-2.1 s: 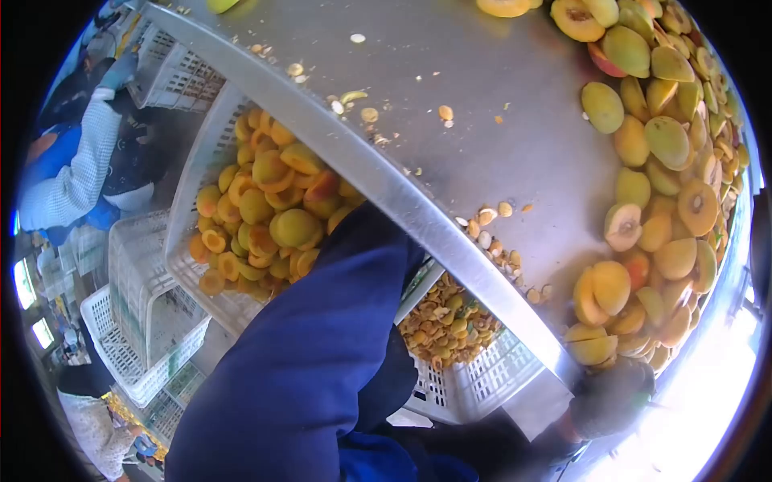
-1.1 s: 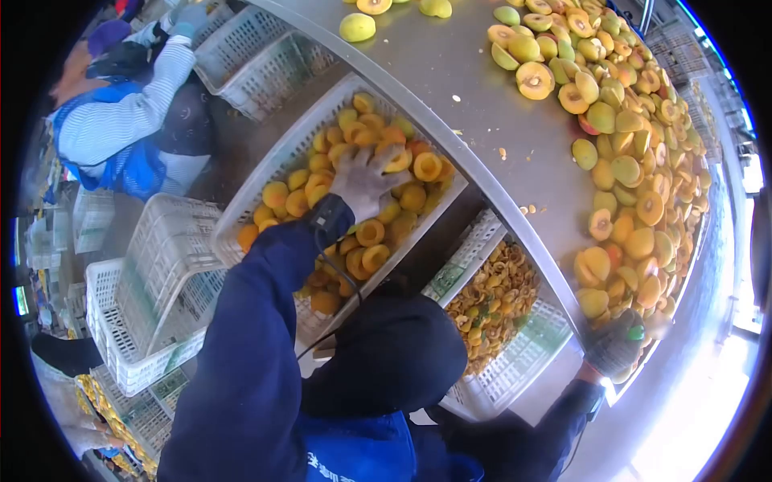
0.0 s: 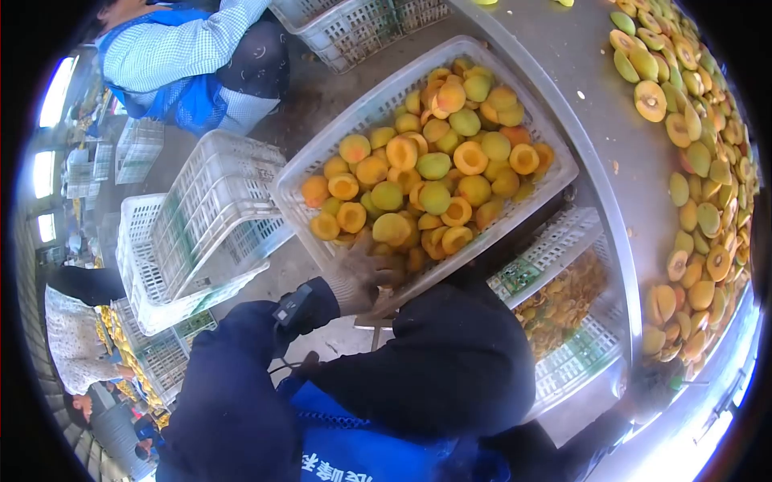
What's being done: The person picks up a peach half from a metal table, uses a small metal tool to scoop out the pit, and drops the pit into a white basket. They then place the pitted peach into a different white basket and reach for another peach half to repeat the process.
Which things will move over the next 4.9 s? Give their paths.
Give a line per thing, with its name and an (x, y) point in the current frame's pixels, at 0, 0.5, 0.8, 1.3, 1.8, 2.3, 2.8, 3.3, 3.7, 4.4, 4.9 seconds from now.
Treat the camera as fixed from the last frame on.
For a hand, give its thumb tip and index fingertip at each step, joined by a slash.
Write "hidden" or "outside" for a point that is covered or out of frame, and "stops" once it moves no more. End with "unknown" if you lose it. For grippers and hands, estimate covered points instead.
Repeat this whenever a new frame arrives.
green-handled metal pitting tool: (678, 382) (679, 377) (678, 369) (628, 460) (589, 475) (611, 443) (648, 404) (632, 453) (602, 470) (655, 449) (623, 473)
left hand: (376, 281)/(405, 269) (402, 296)/(417, 278) (357, 263)/(366, 242) (368, 274)/(362, 256) (390, 260)/(391, 244) (635, 338)/(641, 325) (678, 295)/(685, 272) (659, 303)/(665, 289) (664, 330)/(665, 324) (661, 235)/(663, 219) (664, 310)/(663, 290)
right hand: (655, 365)/(671, 359) (653, 364)/(672, 358) (665, 351)/(674, 352) (633, 441)/(630, 440) (581, 473)/(580, 465) (600, 440)/(590, 440) (639, 407)/(632, 406) (629, 449)/(625, 442) (602, 461)/(597, 454) (620, 453)/(627, 441) (616, 478)/(617, 467)

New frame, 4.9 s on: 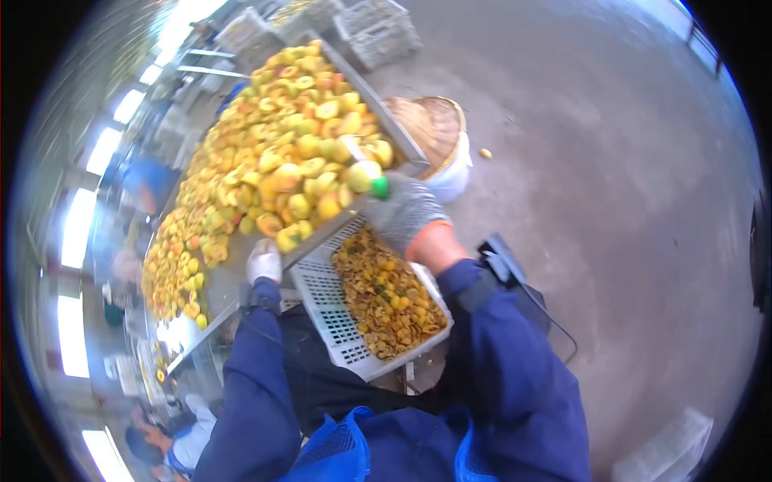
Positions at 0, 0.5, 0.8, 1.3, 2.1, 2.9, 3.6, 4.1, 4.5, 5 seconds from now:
green-handled metal pitting tool: (375, 182) (350, 210) (292, 236) (288, 214) (290, 224) (284, 269) (291, 275) (286, 272) (290, 287) (283, 273)
orange peach half: hidden (279, 245) (249, 254) (266, 245) (266, 240) (254, 253) (260, 260) (263, 254) (272, 260) (255, 259)
left hand: (270, 242)/(269, 242) (259, 249)/(258, 244) (233, 253)/(232, 244) (263, 250)/(255, 235) (249, 229)/(266, 222) (239, 234)/(254, 234) (251, 246)/(265, 241) (247, 242)/(263, 234) (265, 250)/(266, 241) (240, 243)/(255, 236)
right hand: (368, 201)/(377, 200) (342, 225)/(353, 231) (287, 247)/(297, 255) (281, 230)/(287, 229) (279, 240)/(289, 244) (275, 280)/(289, 282) (293, 300)/(288, 295) (276, 283)/(285, 284) (286, 312)/(285, 313) (272, 289)/(283, 291)

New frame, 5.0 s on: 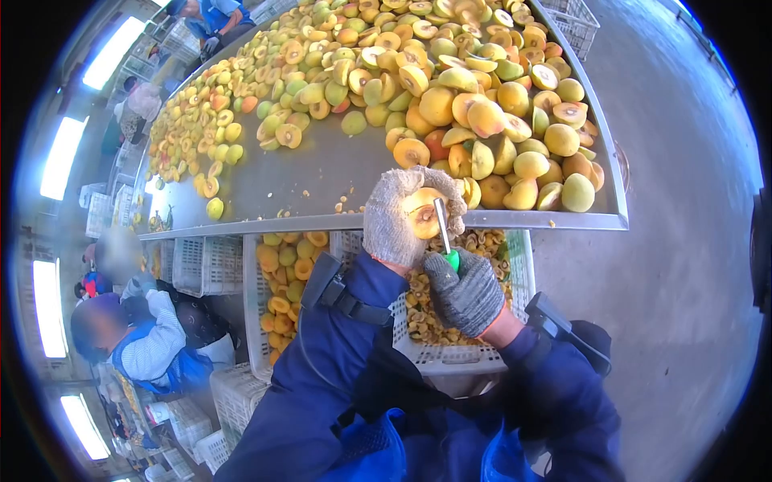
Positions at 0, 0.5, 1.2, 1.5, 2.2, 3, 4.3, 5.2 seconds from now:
green-handled metal pitting tool: (449, 252) (444, 251) (441, 255) (439, 252) (448, 271) (484, 241) (499, 233) (532, 233)
orange peach half: (423, 213) (423, 216) (429, 211) (441, 208) (445, 233) (399, 199) (279, 229) hidden
left hand: (410, 173)/(443, 180) (415, 162)/(447, 192) (426, 173)/(447, 191) (428, 160)/(449, 192) (430, 174)/(462, 206) (377, 173)/(413, 169) (293, 234)/(290, 225) (415, 164)/(406, 151)
right hand: (425, 268)/(428, 271) (429, 262)/(438, 266) (421, 267)/(431, 293) (442, 261)/(442, 301) (454, 277)/(465, 318) (475, 259)/(477, 289) (493, 236)/(488, 263) (511, 241)/(508, 263)

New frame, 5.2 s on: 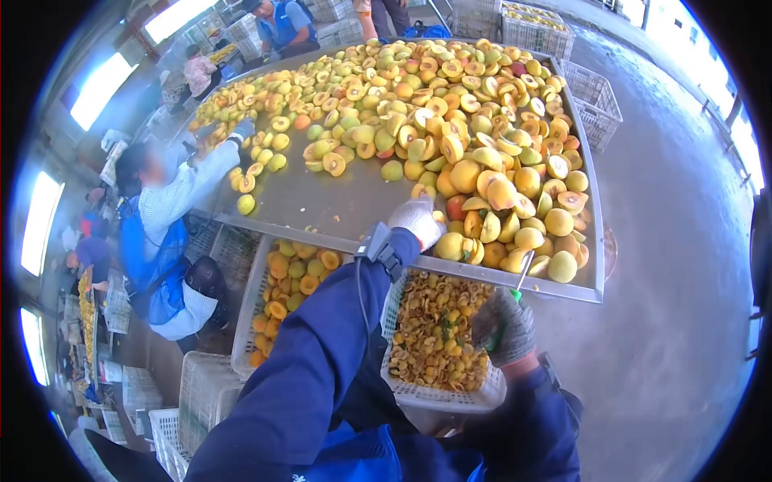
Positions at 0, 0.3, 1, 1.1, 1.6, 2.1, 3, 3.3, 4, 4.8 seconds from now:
green-handled metal pitting tool: (519, 288) (497, 272) (457, 285) (456, 289) (451, 291) (450, 292) (453, 292) (450, 316) (456, 323) (508, 270)
orange peach half: (437, 218) (428, 230) (445, 252) (448, 255) (451, 260) (452, 263) (449, 264) (432, 245) hidden hidden
yellow peach half: (422, 193) (422, 193) (422, 193) (422, 193) (422, 193) (422, 193) (422, 193) (422, 193) (422, 193) (480, 263)
left hand: (438, 219)/(432, 206) (420, 209)/(439, 208) (440, 221)/(465, 232) (437, 220)/(465, 234) (442, 225)/(462, 240) (440, 231)/(462, 242) (439, 231)/(456, 247) (418, 215)/(449, 226) (304, 240)/(302, 237) (486, 273)/(489, 259)
right hand: (502, 291)/(496, 308) (485, 283)/(480, 294) (444, 294)/(464, 285) (442, 298)/(461, 288) (436, 296)/(441, 299) (437, 296)/(444, 297) (458, 296)/(452, 333) (439, 325)/(443, 338) (447, 333)/(460, 335) (500, 272)/(485, 298)

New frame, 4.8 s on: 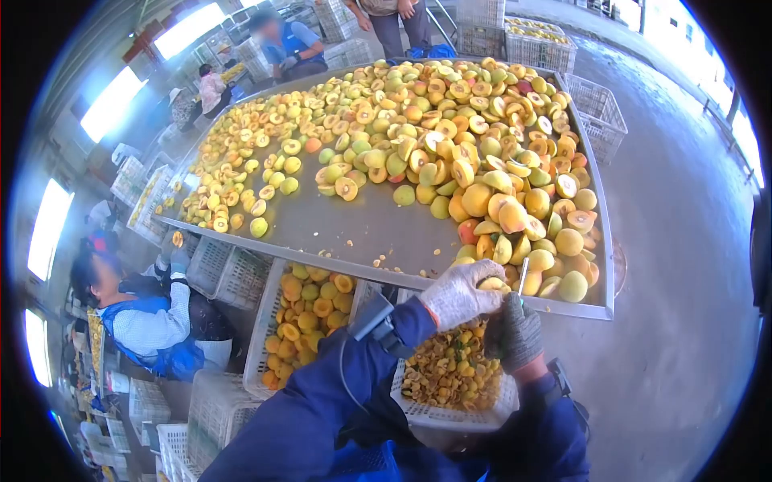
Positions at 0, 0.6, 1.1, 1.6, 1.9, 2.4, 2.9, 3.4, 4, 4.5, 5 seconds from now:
green-handled metal pitting tool: (520, 293) (508, 305) (485, 312) (477, 315) (473, 314) (480, 318) (475, 317) (458, 361) (449, 365) (449, 365) (475, 345)
yellow peach half: (492, 287) (471, 275) (475, 273) (476, 285) (472, 285) (476, 287) (481, 279) (452, 277) hidden hidden hidden
yellow peach half: (346, 188) (346, 188) (346, 188) (346, 188) (346, 188) (346, 188) (346, 188) (346, 188) (345, 188) (366, 207) (512, 304)
left hand: (499, 296)/(501, 283) (468, 243)/(479, 262) (464, 235)/(491, 248) (468, 251)/(479, 250) (461, 248)/(470, 247) (474, 250)/(487, 252) (478, 257)/(488, 254) (444, 239)/(469, 246) (341, 189)/(338, 175) (371, 213)/(358, 197) (508, 300)/(506, 291)
right hand: (512, 295)/(498, 321) (493, 308)/(489, 324) (472, 319)/(489, 317) (461, 320)/(471, 319) (458, 320)/(458, 319) (466, 329)/(465, 351) (478, 321)/(475, 353) (453, 375)/(466, 375) (448, 375)/(464, 371) (444, 378)/(462, 374) (533, 295)/(527, 311)

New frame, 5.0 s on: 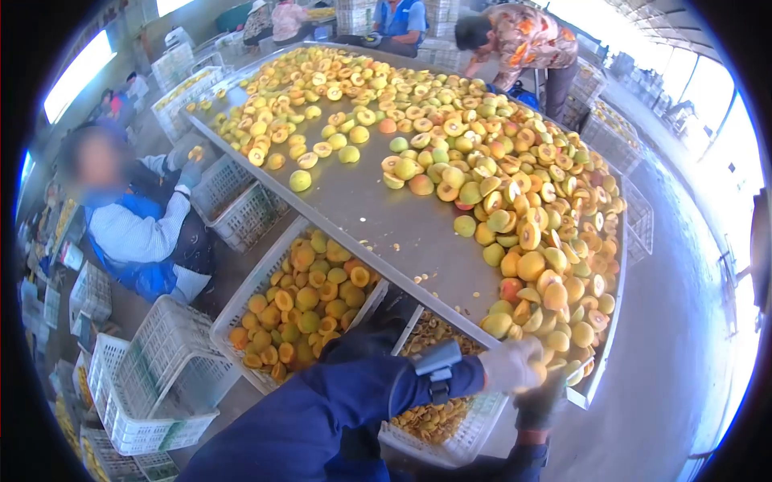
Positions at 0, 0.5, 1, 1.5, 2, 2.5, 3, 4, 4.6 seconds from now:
green-handled metal pitting tool: (484, 394) (517, 381) (546, 368) (557, 371) (526, 350) (514, 363) (495, 363) stops
yellow peach half: (534, 372) (513, 341) (495, 316) (541, 370) (504, 313) (520, 324) (526, 337) (516, 337) (508, 336)
left hand: (541, 371)/(538, 362) (521, 371)/(518, 363) (492, 335)/(494, 330) (549, 343)/(558, 344) (502, 284)/(520, 298) (511, 297)/(529, 306) (521, 309)/(535, 318) (519, 308)/(529, 331) (515, 307)/(521, 325)
right hand: (559, 374)/(542, 383) (528, 371)/(529, 367) (544, 371)/(532, 370) (544, 381)/(554, 367) (516, 353)/(510, 352) (509, 364)/(502, 364) (490, 366)/(487, 367) (476, 379)/(471, 369) (480, 366)/(472, 361)

